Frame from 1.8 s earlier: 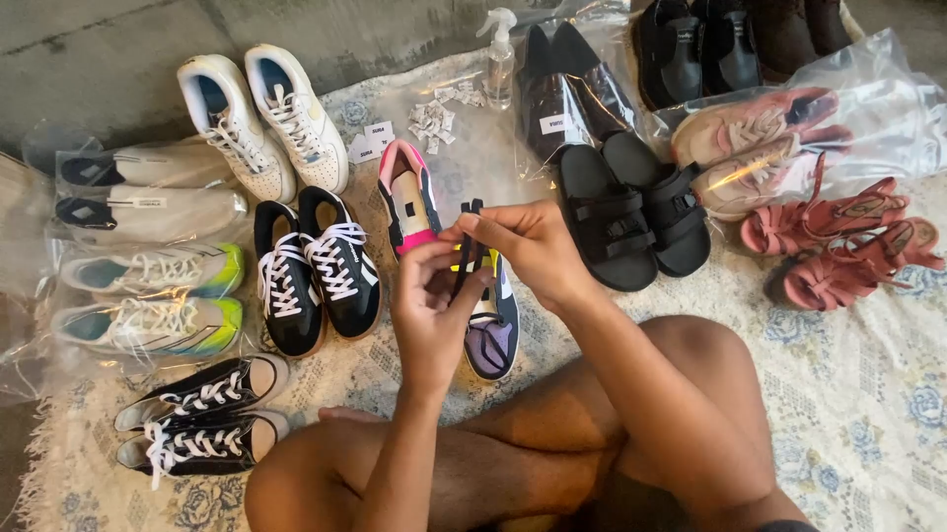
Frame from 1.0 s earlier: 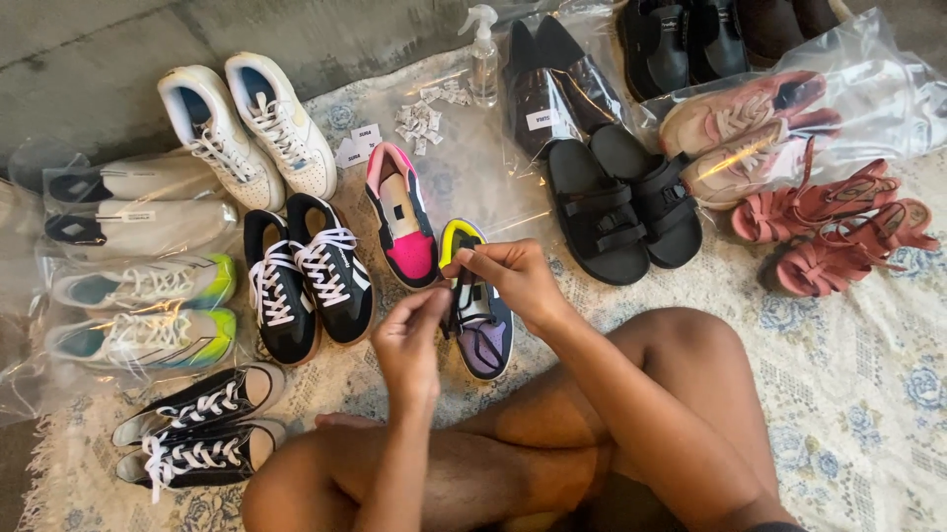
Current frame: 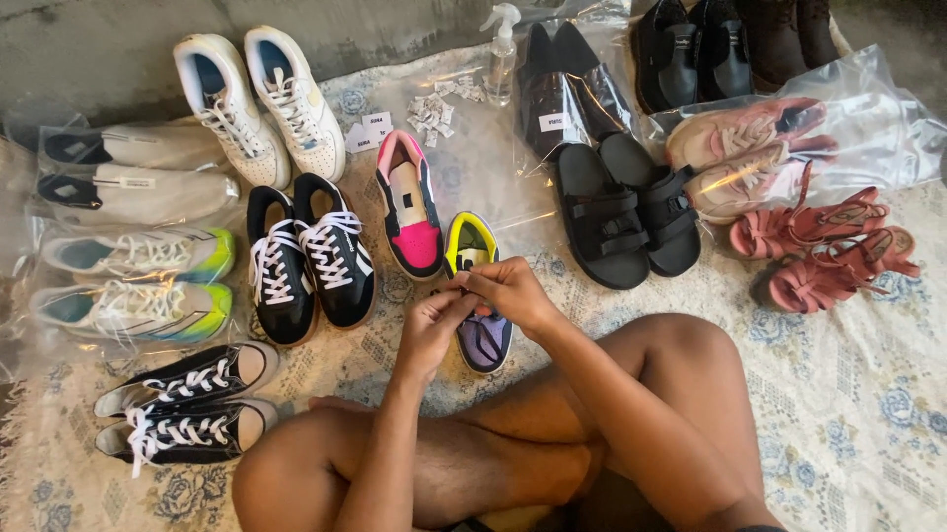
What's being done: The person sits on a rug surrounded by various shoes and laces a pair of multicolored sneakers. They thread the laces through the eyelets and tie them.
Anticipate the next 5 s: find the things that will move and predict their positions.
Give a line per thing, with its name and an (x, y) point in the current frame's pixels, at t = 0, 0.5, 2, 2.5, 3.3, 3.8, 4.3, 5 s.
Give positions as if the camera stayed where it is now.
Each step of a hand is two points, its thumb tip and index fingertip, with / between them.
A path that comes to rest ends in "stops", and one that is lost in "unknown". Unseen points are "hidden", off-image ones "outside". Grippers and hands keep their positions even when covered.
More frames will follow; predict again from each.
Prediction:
black shoelace: (476, 316) (487, 307) (480, 286) (467, 261) (473, 254) (479, 287) stops
left hand: (476, 295)/(484, 303) (501, 349)/(510, 346) (488, 232)/(497, 231) (472, 194)/(475, 200) (462, 164)/(461, 171) (466, 319)/(450, 293) (487, 319)/(455, 310) (479, 313)/(483, 310)
right hand: (460, 276)/(456, 290) (479, 265)/(469, 280) (501, 248)/(468, 241) (468, 268)/(454, 292) (473, 272)/(465, 298) (464, 258)/(463, 289) stops

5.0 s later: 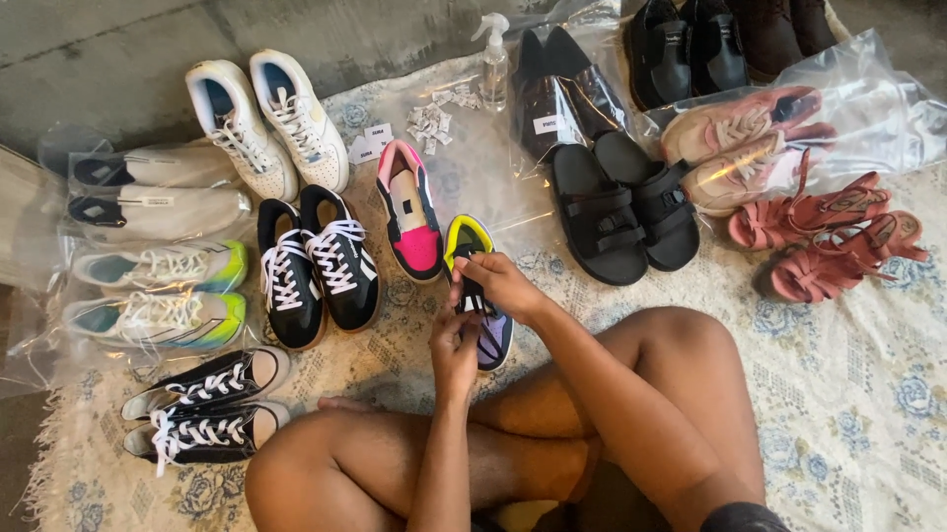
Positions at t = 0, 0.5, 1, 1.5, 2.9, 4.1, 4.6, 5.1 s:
black shoelace: (472, 297) (471, 297) (471, 297) (470, 296) (469, 300) (448, 267) (472, 236) (458, 232)
left hand: (475, 318)/(480, 315) (470, 314)/(479, 313) (477, 324)/(480, 321) (476, 323)/(477, 319) (491, 316)/(482, 315) (405, 258)/(411, 273) (434, 182)/(417, 218) (427, 159)/(410, 187)
right hand: (448, 259)/(455, 289) (453, 259)/(455, 284) (458, 258)/(454, 282) (458, 258)/(451, 279) (457, 259)/(449, 280) (463, 247)/(457, 283) (510, 215)/(464, 190) (472, 239)/(452, 253)

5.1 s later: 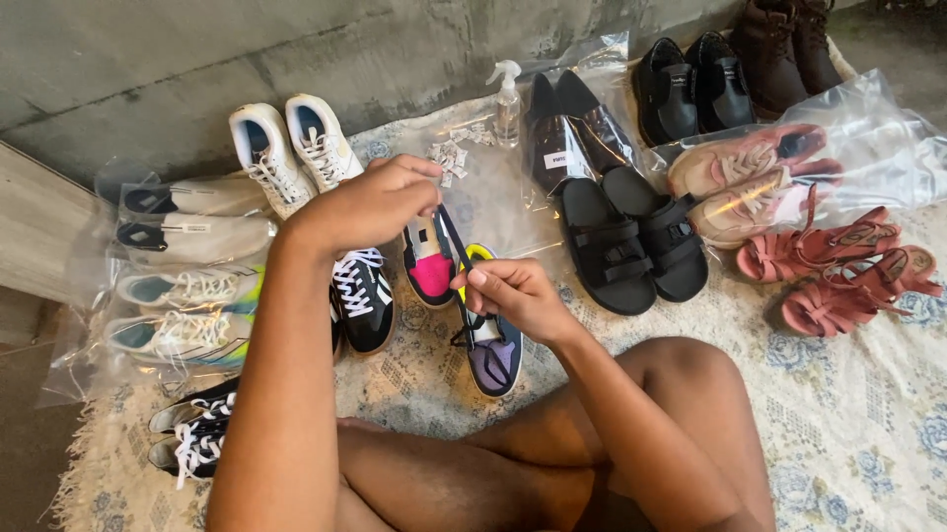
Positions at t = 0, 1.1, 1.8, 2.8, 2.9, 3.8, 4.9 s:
black shoelace: (463, 266) (475, 306) (458, 281) (486, 301) (485, 304) (486, 312) (459, 278)
left hand: (436, 200)/(420, 225) (433, 270)/(453, 295) (435, 234)/(443, 230) (493, 235)/(499, 223) (488, 236)/(497, 223) (491, 247)/(486, 237) (443, 218)/(440, 215)
right hand: (477, 273)/(458, 286) (483, 262)/(472, 268) (474, 284)/(465, 301) (485, 255)/(477, 265) (482, 262)/(474, 270) (488, 262)/(476, 261) (460, 289)/(452, 308)

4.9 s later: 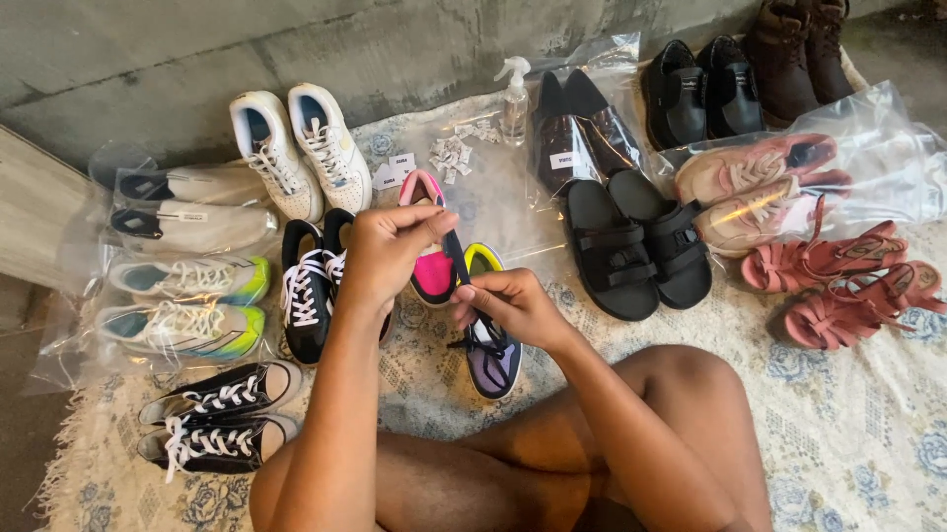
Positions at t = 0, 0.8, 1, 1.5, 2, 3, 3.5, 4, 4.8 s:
black shoelace: (465, 278) (461, 262) (463, 265) (472, 299) (468, 315) (478, 311) (475, 292) (455, 275) (482, 305)
left hand: (451, 217)/(447, 214) (431, 150)/(431, 151) (419, 161)/(417, 159) (451, 259)/(449, 262) (435, 277)/(445, 286) (467, 278)/(491, 267) (457, 248)/(476, 248) (410, 220)/(424, 211) (493, 319)/(496, 314)
right hand: (465, 289)/(456, 308) (467, 299)/(457, 311) (468, 299)/(460, 316) (467, 289)/(457, 307) (463, 280)/(455, 298) (475, 288)/(465, 292) (473, 277)/(462, 285) (464, 298)/(459, 311) (480, 260)/(464, 281)

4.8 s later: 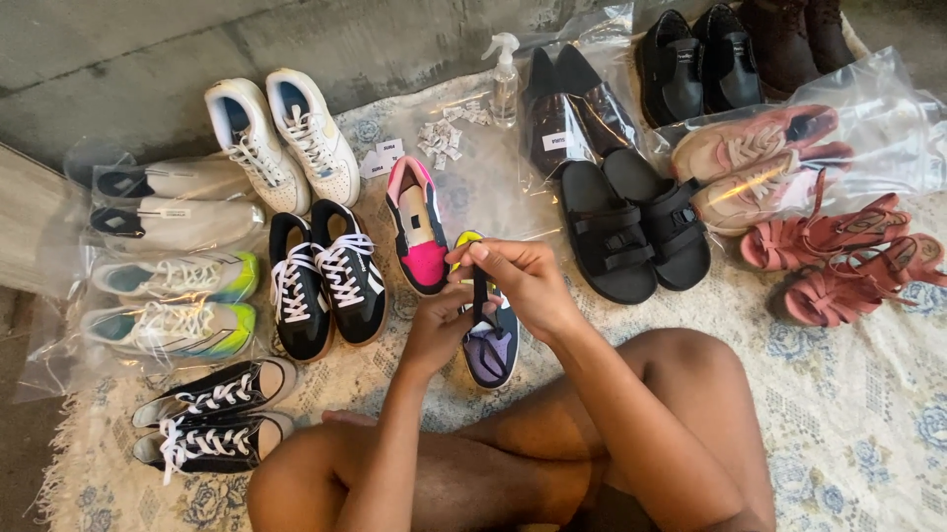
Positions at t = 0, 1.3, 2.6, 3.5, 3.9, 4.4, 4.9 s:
black shoelace: (479, 293) (470, 298) (478, 312) (482, 309) (481, 310) (477, 301) (474, 303)
left hand: (492, 306)/(495, 301) (483, 282)/(471, 264) (494, 356)/(503, 361) (473, 292)/(484, 302) (473, 282)/(482, 293) (471, 279)/(478, 287) (464, 270)/(473, 273)
right hand: (475, 247)/(459, 270) (457, 259)/(444, 270) (464, 260)/(456, 264) (472, 288)/(467, 293) (476, 303)/(486, 313) (463, 312)/(456, 291) (463, 288)/(448, 282)

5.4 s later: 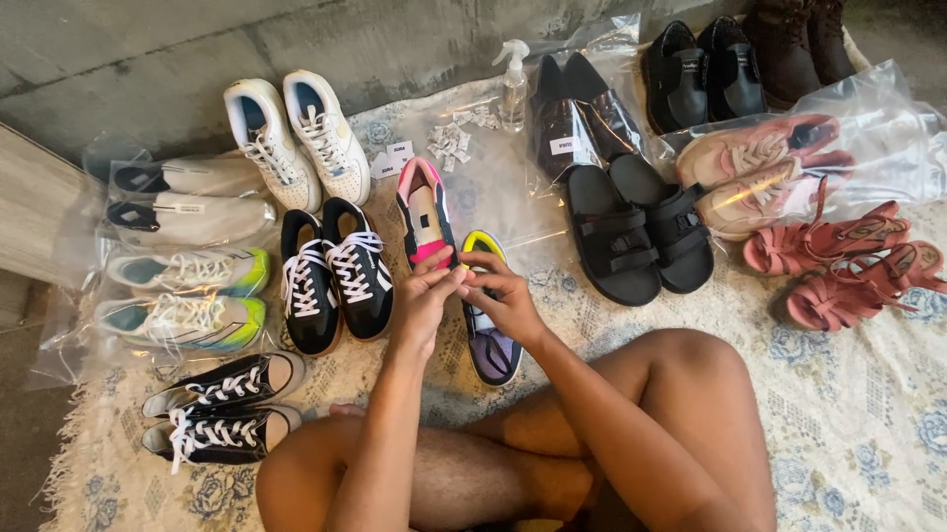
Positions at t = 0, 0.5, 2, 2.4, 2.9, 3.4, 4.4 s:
black shoelace: (476, 307) (477, 307) (475, 308) (470, 309) (466, 307) (463, 302) (472, 286)
left hand: (465, 269)/(471, 272) (472, 269)/(476, 273) (484, 327)/(460, 267) (522, 328)/(454, 294) (516, 333)/(454, 299) (520, 335)/(468, 301) (511, 367)/(454, 331)
right hand: (458, 292)/(457, 287) (462, 290)/(455, 284) (466, 278)/(462, 296) (455, 281)/(456, 305) (454, 281)/(450, 295) (453, 274)/(445, 285) (470, 245)/(461, 248)

